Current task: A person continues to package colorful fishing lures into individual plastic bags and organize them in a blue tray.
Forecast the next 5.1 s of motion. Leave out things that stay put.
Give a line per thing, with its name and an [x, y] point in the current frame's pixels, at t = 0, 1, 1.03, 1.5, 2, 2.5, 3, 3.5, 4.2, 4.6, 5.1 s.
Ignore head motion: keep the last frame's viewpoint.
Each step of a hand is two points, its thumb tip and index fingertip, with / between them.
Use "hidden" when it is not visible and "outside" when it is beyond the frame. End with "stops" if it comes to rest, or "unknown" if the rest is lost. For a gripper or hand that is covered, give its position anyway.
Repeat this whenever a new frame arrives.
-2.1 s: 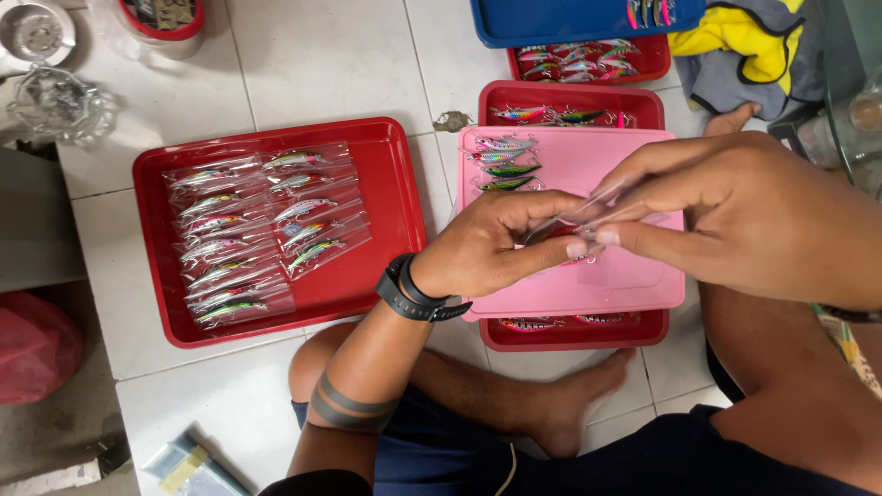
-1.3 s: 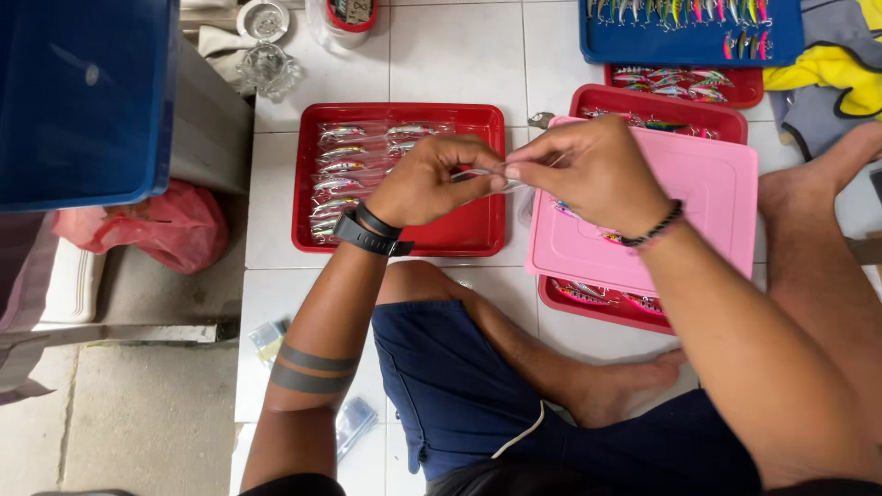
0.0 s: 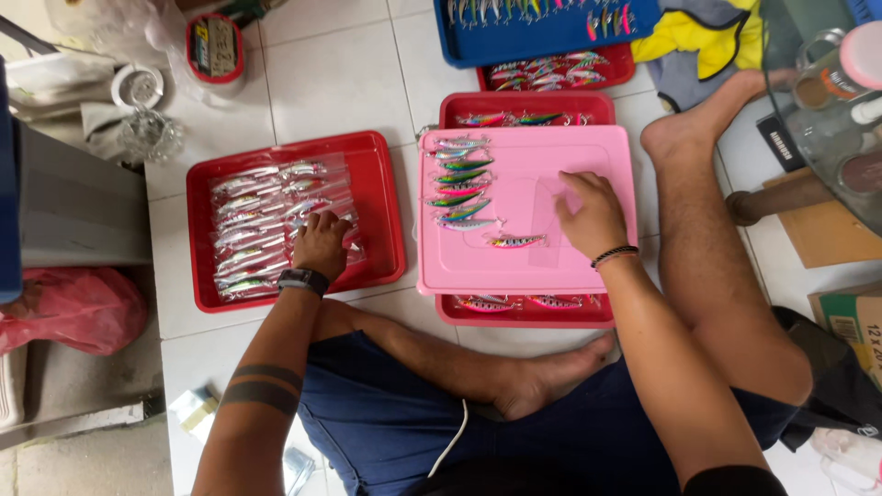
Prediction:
fishing lure in a clear bag: [328, 251] [315, 264] stops
clear plastic bag: [554, 225] [541, 213] [533, 215] [385, 241] [432, 256] [470, 247] [471, 247] [490, 275] [504, 297] [517, 304] [529, 293]
left hand: [346, 250]/[350, 230] [501, 250]/[507, 242] [496, 251]/[500, 242] [350, 277]/[360, 267] [400, 281]/[404, 278] [475, 285]/[475, 271] [479, 292]/[481, 277] [496, 290]/[488, 294] [500, 305]/[507, 265] [506, 300]/[505, 283] [508, 277]/[515, 271]
right hand: [558, 200]/[558, 175] [599, 198]/[600, 183] [596, 197]/[600, 180] [484, 339]/[483, 324] [504, 306]/[498, 304] [481, 279]/[476, 264] [490, 294]/[482, 282] [515, 289]/[507, 284] [511, 295]/[509, 292] [510, 304]/[523, 292] [509, 288]/[538, 281]

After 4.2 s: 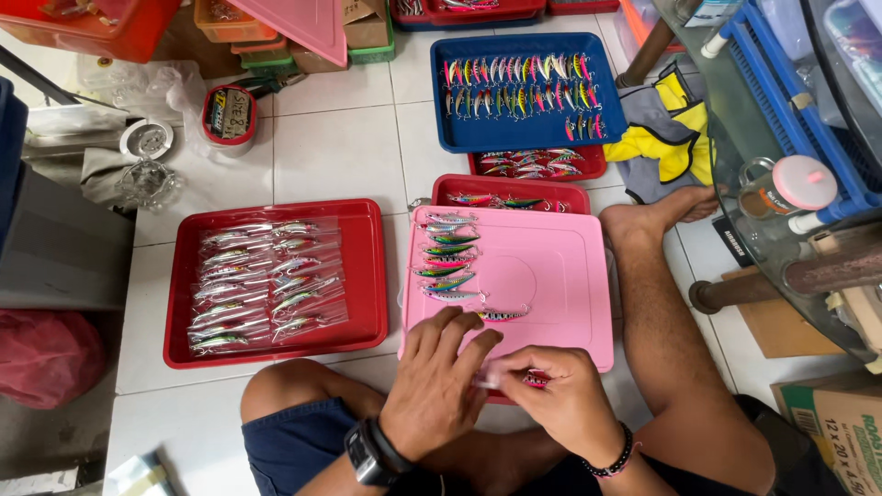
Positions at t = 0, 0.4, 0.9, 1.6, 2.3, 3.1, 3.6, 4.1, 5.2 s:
clear plastic bag: [488, 376] [500, 383] [512, 373] [492, 406] [419, 340] [433, 337] [443, 319] [484, 325] [505, 332]
pink striped fishing lure: [502, 314] [502, 314] [502, 314] [502, 314] [498, 313] [540, 306] [575, 300] [599, 292] [566, 296]
left hand: [483, 385]/[492, 345] [490, 378]/[490, 362] [492, 355]/[499, 350] [494, 425]/[486, 379] [423, 356]/[416, 335] [433, 356]/[422, 330] [453, 342]/[432, 314] [487, 353]/[462, 314] [515, 363]/[486, 315]
right hand: [495, 375]/[493, 371] [493, 382]/[506, 371] [493, 366]/[521, 361] [480, 400]/[502, 383] [506, 312]/[495, 303] [496, 328]/[501, 330] [599, 275]/[614, 260] [658, 288]/[681, 274] [598, 296]/[634, 291]

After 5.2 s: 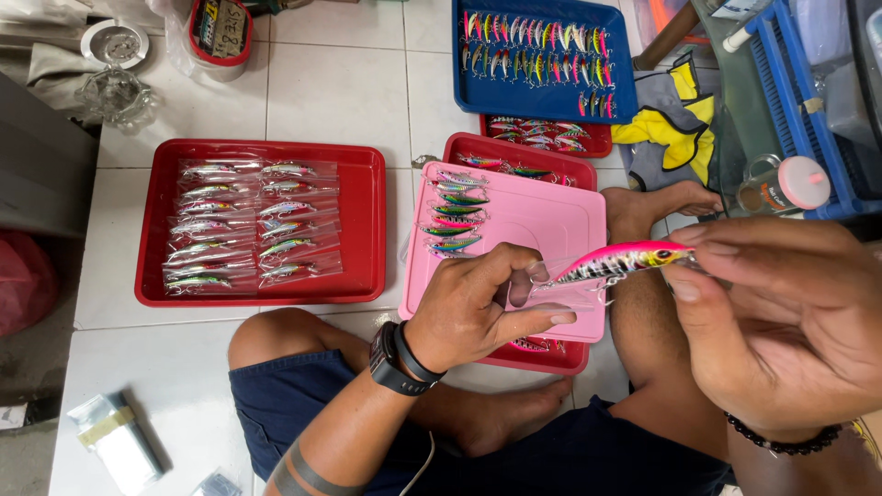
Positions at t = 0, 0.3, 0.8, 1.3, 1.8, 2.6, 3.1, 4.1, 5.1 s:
clear plastic bag: [554, 291] [564, 293] [553, 285] [554, 297] [566, 307] [563, 307] [563, 228] [348, 220] [303, 276]
pink striped fishing lure: [620, 260] [618, 263] [594, 271] [592, 284] [594, 293] [553, 313] [545, 259] hidden hidden
left hand: [563, 321]/[535, 272] [571, 326]/[541, 275] [567, 330]/[533, 255] [547, 337]/[539, 279] [560, 356]/[549, 288] [571, 351]/[562, 293] [587, 280]/[591, 240] [343, 225]/[352, 223] [316, 260]/[319, 256]
right hand: [677, 258]/[726, 254] [663, 259]/[705, 253] [648, 288]/[688, 299] [651, 299]/[669, 303] [664, 297]/[673, 288] [638, 321]/[602, 307] [584, 243]/[564, 252] [363, 227]/[354, 221] [590, 284]/[600, 276]

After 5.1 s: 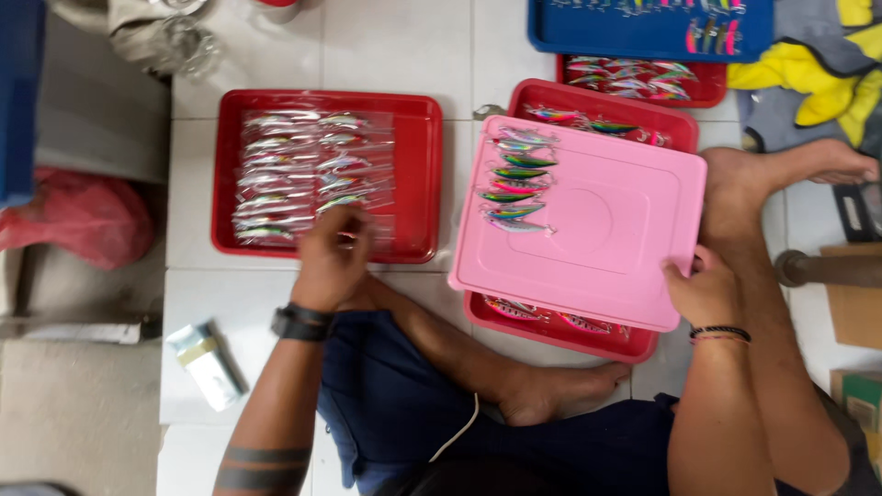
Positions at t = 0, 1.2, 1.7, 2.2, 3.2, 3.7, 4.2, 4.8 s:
bundle of plastic bags with yellow band: [204, 364] [204, 364] [207, 355] [378, 359] [440, 351] [436, 396] [398, 410] [367, 422]
left hand: [365, 227]/[367, 223] [278, 447]/[237, 423] [237, 373]/[199, 383] [404, 379]/[353, 366] [453, 347]/[463, 356] [442, 360]/[467, 367] [394, 398]/[428, 350] [354, 440]/[396, 361]

